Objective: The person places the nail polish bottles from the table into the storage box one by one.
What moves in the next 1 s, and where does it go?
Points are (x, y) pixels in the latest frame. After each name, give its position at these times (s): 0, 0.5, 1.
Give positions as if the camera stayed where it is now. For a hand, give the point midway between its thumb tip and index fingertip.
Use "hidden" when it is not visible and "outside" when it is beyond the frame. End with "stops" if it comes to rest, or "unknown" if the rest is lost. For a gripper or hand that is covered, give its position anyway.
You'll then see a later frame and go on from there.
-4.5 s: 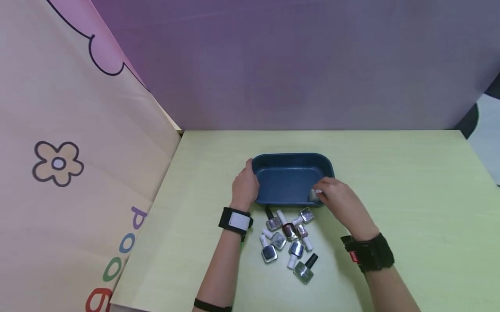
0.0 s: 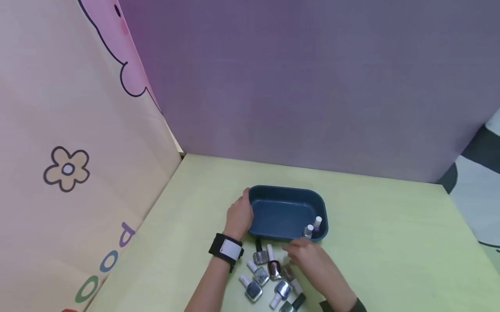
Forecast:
silver nail polish bottle with white cap: (291, 257) (292, 245) (297, 233)
right hand: (288, 256) (289, 242) (295, 231)

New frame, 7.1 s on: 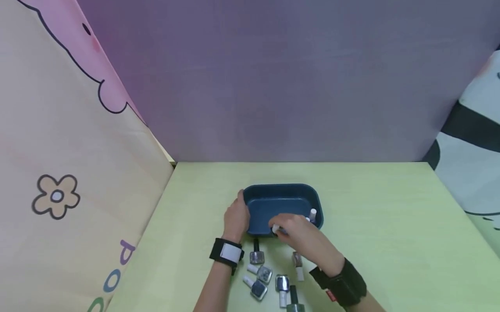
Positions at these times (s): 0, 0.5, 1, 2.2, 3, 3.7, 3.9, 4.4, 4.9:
dark red nail polish bottle with white cap: (278, 231) (284, 222) (284, 225) (288, 223) stops
rose gold nail polish bottle with white cap: (298, 262) (298, 262) (298, 262) (298, 262) (294, 259) (288, 255) (290, 255) (278, 243) (275, 229)
right hand: (273, 232) (282, 222) (284, 224) (291, 236) (299, 263) (295, 256) (291, 255) (282, 243) (278, 227)

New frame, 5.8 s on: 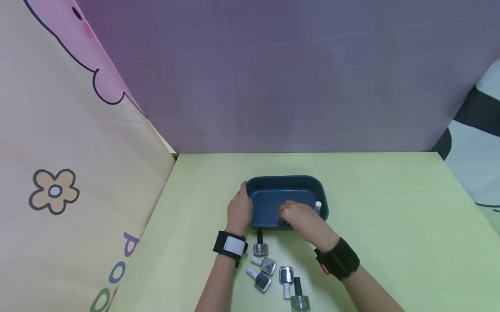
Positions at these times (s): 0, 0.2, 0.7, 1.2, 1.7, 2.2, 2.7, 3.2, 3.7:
gray glitter nail polish bottle with black cap: (260, 247) (260, 247) (260, 247) (258, 249) (258, 249) (260, 250) (266, 252) (268, 251) (265, 237)
right hand: (286, 222) (286, 222) (276, 222) (260, 245) (260, 247) (263, 247) (268, 247) (267, 250) (267, 237)

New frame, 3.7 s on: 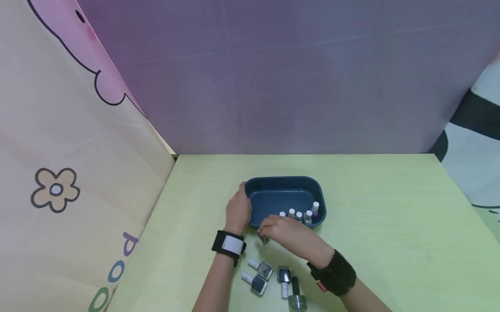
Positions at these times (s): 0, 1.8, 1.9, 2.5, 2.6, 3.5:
gray glitter nail polish bottle with black cap: (263, 237) (276, 220) (276, 220) stops
right hand: (265, 237) (275, 218) unknown

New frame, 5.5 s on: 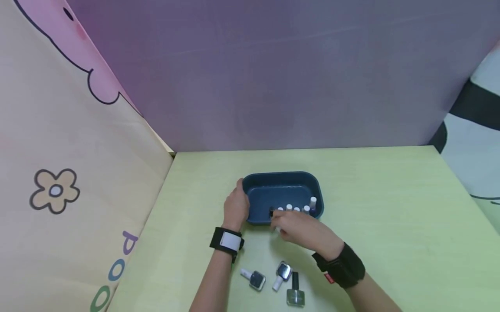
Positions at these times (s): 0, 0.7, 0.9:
silver-blue glitter nail polish bottle with white cap: (278, 229) (293, 219) (295, 209)
right hand: (280, 230) (293, 218) (297, 212)

